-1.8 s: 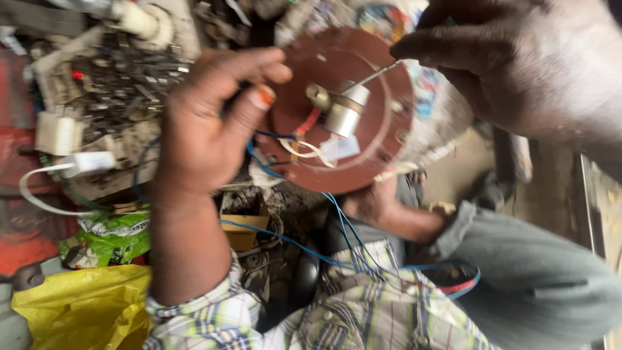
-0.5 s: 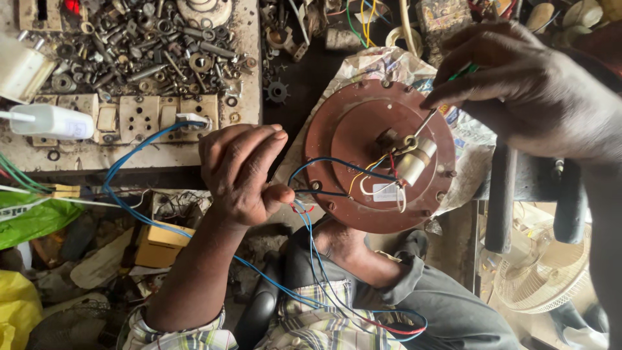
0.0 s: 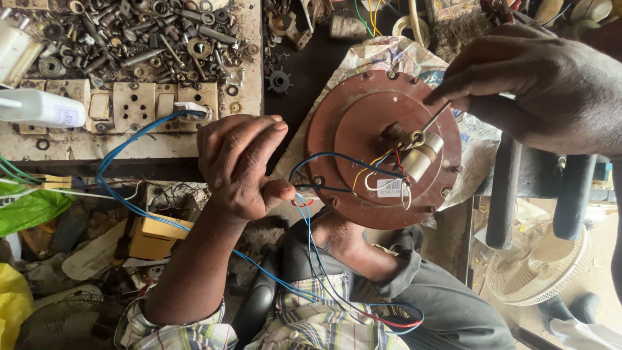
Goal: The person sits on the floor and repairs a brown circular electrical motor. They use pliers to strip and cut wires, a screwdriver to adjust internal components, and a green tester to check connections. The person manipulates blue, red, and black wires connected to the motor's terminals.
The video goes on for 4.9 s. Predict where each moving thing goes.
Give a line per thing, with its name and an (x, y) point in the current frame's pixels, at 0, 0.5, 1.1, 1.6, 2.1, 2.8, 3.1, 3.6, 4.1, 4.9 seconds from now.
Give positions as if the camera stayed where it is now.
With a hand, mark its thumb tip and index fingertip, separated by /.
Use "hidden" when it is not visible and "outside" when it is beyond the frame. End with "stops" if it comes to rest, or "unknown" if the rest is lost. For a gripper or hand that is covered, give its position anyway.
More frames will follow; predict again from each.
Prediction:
brown circular fan motor: (384, 149) (384, 149) (373, 147) (373, 148) (372, 151) (366, 165) (367, 168) (393, 226) (465, 310) (490, 312)
green tester screwdriver: (450, 102) (437, 104) (458, 146) (435, 149) (427, 146) (421, 155) (421, 162) (452, 220) (509, 322) (506, 323)
left hand: (294, 193)/(281, 122) (295, 193)/(279, 124) (290, 192)/(274, 123) (291, 193)/(274, 123) (285, 200)/(271, 125) (285, 204)/(269, 131) (279, 204)/(260, 128) (275, 195)/(255, 125) (277, 170)/(263, 102) (290, 173)/(279, 110)
right hand: (460, 109)/(438, 104) (461, 111)/(430, 112) (460, 165)/(444, 141) (444, 170)/(438, 152) (438, 153)/(433, 174) (427, 156)/(415, 183) (428, 166)/(421, 196) (460, 230)/(441, 250) (519, 334)/(493, 348) (509, 327)/(487, 328)

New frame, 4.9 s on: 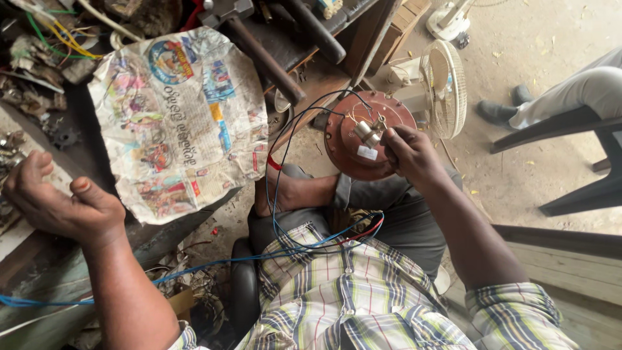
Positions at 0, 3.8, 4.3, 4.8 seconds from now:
brown circular fan motor: (369, 135) (352, 105) stops
green tester screwdriver: (387, 130) (364, 105) stops
blue wires with red tape: (303, 250) (303, 250) (306, 192) (303, 237)
left hand: (78, 182)/(46, 159) (181, 216)/(115, 188) (286, 171)/(291, 166) (332, 235)/(336, 221)
right hand: (389, 130)/(384, 146) (367, 105)/(363, 113) stops

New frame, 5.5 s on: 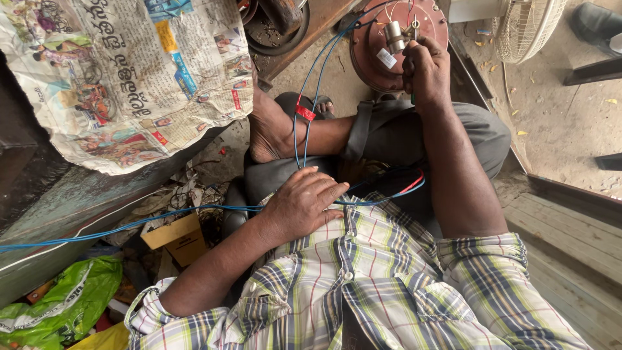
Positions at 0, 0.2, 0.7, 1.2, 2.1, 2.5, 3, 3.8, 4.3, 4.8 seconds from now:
brown circular fan motor: (398, 44) (398, 44) (399, 42) (401, 43) (409, 43) (411, 43) (452, 40) (458, 31) (455, 28) (488, 31)
green tester screwdriver: (415, 41) (415, 41) (416, 38) (418, 38) (426, 39) (432, 38) (482, 38) (480, 29) (476, 26) (511, 33)
blue wires with red tape: (316, 194) (315, 195) (319, 194) (330, 194) (327, 197) (325, 197) (368, 191) (357, 182) (346, 183) (359, 184)
left hand: (341, 219)/(345, 185) (340, 215)/(342, 180) (321, 189)/(319, 176) (352, 225)/(356, 201) (330, 152)/(310, 128) (324, 166)/(316, 148) (374, 179)/(372, 169) (366, 153)/(365, 156) (342, 141)/(326, 170) (250, 159)/(251, 143)
right hand: (414, 44)/(403, 46) (413, 43)/(404, 48) (414, 43)/(405, 50) (415, 44)/(407, 48) (423, 45)/(415, 50) (429, 45)/(422, 52) (479, 45)/(472, 52) (474, 34)/(468, 37) (468, 35)/(464, 38) (501, 40)/(499, 42)

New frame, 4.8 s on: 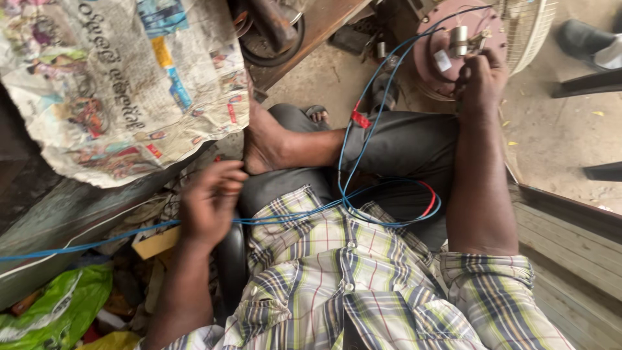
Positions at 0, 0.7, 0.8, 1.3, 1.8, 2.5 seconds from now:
brown circular fan motor: (459, 49) (443, 45) (442, 46) (436, 47) (435, 50) (434, 52)
green tester screwdriver: (480, 50) (464, 44) (461, 45) (454, 44) (453, 46) (453, 50)
blue wires with red tape: (344, 200) (333, 197) (334, 199) (351, 198) (358, 201) (346, 203)
left hand: (235, 181)/(236, 164) (343, 164)/(326, 172) (348, 173)/(335, 177) (357, 204)/(346, 196) (371, 209)/(348, 202) (328, 177)/(307, 183)
right hand: (472, 57)/(470, 58) (454, 52)/(451, 52) (452, 53)/(448, 52) (446, 53)/(443, 55) (445, 53)/(442, 55) (445, 57)/(447, 60)

